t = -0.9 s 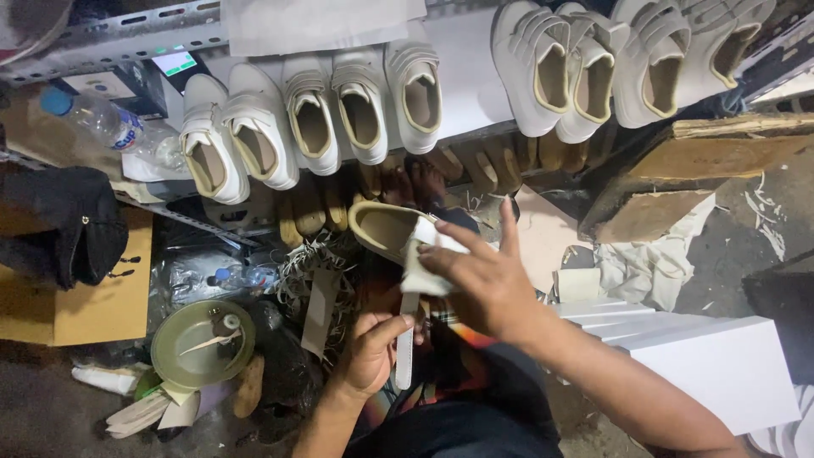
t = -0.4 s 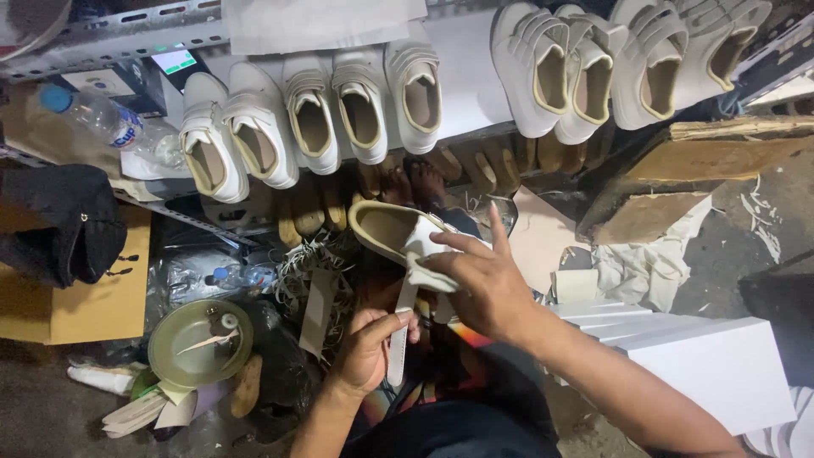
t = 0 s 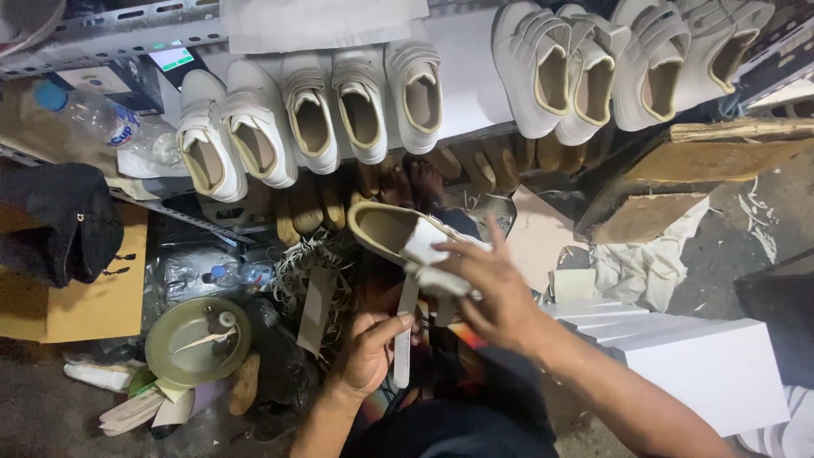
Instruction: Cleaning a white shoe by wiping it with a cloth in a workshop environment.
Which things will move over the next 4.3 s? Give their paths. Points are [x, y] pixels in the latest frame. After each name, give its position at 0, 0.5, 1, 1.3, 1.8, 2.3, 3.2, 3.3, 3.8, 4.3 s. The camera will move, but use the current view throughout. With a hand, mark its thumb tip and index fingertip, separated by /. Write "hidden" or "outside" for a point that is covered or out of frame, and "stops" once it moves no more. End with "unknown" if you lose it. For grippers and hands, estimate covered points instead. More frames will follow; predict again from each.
white strap shoe: [417, 240] [429, 240] [435, 229] [425, 225] [428, 233] [431, 231] [434, 227] [435, 223] [432, 232] [431, 242]
small off-white wiping cloth: [441, 280] [405, 298] [415, 322] [418, 266] [412, 334] [456, 308] [415, 351] [414, 367] [510, 351] [550, 264]
left hand: [411, 316]/[422, 318] [412, 328]/[420, 322] [412, 327]/[435, 302] [407, 320]/[425, 331] [403, 348]/[424, 334] [415, 343]/[432, 334] [355, 297]/[440, 302] [355, 297]/[433, 305] [333, 290]/[368, 273] [437, 197]/[442, 214]
right hand: [450, 285]/[430, 275] [434, 298]/[403, 280] [435, 325]/[408, 312] [453, 266]/[416, 253] [442, 331]/[420, 318] [469, 311]/[443, 299] [434, 362]/[406, 350] [434, 375]/[406, 367] [518, 352]/[488, 347] [568, 276]/[557, 269]

